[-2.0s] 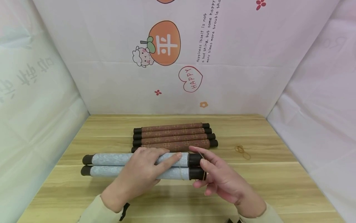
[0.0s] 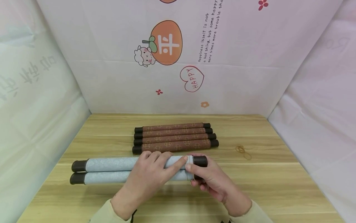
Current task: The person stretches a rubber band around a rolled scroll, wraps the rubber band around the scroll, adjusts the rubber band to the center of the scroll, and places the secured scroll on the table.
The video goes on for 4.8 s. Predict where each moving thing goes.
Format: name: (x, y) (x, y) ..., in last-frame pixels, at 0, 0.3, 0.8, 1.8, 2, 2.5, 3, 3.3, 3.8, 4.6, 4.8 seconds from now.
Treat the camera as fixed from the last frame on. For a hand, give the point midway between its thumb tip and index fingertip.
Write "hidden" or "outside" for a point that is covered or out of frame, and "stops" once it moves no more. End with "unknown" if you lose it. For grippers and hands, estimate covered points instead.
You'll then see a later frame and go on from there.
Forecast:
light blue rolled scroll: (140, 170) (139, 171) (139, 171) (139, 172) (139, 172) (140, 172) (141, 170) (144, 170) (146, 171) (150, 172) (151, 172)
thin yellow rubber band: (188, 169) (187, 168) (185, 161) (185, 160) (185, 160) (184, 160) (183, 160) (185, 162) (188, 165) hidden hidden
left hand: (180, 160) (178, 161) (175, 157) (176, 161) (175, 161) (175, 163) (173, 161) (173, 163) (176, 166) (180, 168) (181, 167)
right hand: (189, 162) (191, 161) (197, 158) (193, 163) (193, 163) (193, 162) (195, 159) (195, 160) (194, 165) (195, 171) (194, 172)

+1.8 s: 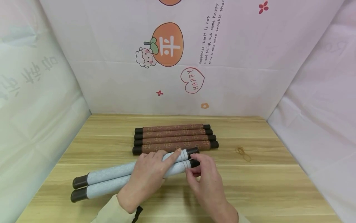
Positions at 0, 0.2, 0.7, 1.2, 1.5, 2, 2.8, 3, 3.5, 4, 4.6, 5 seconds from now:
light blue rolled scroll: (140, 173) (139, 173) (140, 173) (142, 170) (144, 170) (147, 172) (151, 173) (151, 173) (152, 173) (154, 174) (160, 172) (165, 171)
left hand: (176, 162) (176, 162) (175, 163) (173, 162) (174, 164) (177, 167) (180, 168) (181, 168) (181, 168) (182, 168) (170, 169) (157, 171)
right hand: (194, 163) (193, 164) (194, 163) (195, 160) (195, 161) (194, 166) (195, 172) (194, 172) (193, 172) (191, 172) (196, 171) (200, 170)

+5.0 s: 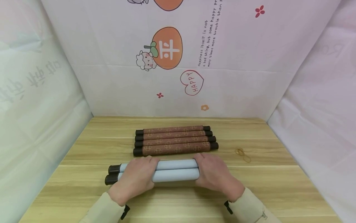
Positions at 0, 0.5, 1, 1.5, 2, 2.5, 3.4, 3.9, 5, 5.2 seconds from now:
right hand: (199, 171) (202, 170) (203, 171) (201, 171) (199, 172) (200, 173) (194, 175) (191, 176) (206, 171) (206, 171)

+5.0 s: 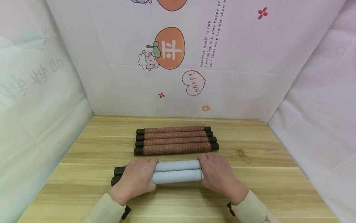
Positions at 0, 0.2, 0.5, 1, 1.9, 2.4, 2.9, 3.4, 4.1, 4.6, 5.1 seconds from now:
light blue rolled scroll: (169, 173) (169, 172) (169, 172) (169, 173) (173, 174) (174, 175) (169, 171) (172, 173) (174, 174) (176, 175) (177, 176)
thin yellow rubber band: (201, 172) (201, 171) hidden hidden hidden hidden (194, 168) (197, 174) hidden hidden hidden
left hand: (157, 175) (158, 174) (158, 174) (157, 176) (161, 178) (162, 178) (158, 174) (160, 176) (162, 178) (164, 179) (165, 179)
right hand: (206, 171) (207, 171) (205, 170) (201, 172) (193, 174) (189, 176) (201, 169) (200, 172) (194, 174) (188, 176) (185, 177)

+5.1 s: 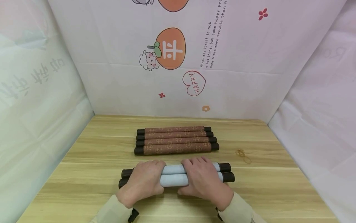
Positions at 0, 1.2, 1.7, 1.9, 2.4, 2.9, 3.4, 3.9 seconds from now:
thin yellow rubber band: hidden (195, 174) hidden hidden hidden hidden (187, 171) (189, 172)
right hand: (185, 177) (200, 173) (196, 174) (195, 175) (189, 176) (184, 179) (196, 173) (197, 173)

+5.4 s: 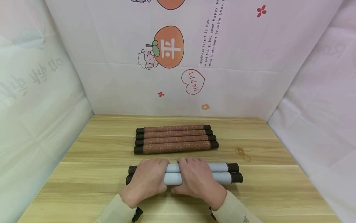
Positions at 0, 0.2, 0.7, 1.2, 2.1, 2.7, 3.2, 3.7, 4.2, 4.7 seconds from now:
light blue rolled scroll: (184, 174) (182, 172) (180, 171) (182, 173) (183, 174) (181, 175) (178, 167) (178, 164) (177, 161) (176, 160)
thin yellow rubber band: hidden (186, 172) (184, 171) hidden hidden (182, 175) (180, 163) (180, 159) (179, 156) (179, 155)
left hand: (168, 177) (166, 175) (164, 174) (166, 175) (167, 176) (166, 177) (165, 170) (165, 167) stops
right hand: (180, 177) (184, 173) (191, 173) (187, 176) (182, 177) (186, 177) (185, 164) (188, 160) stops

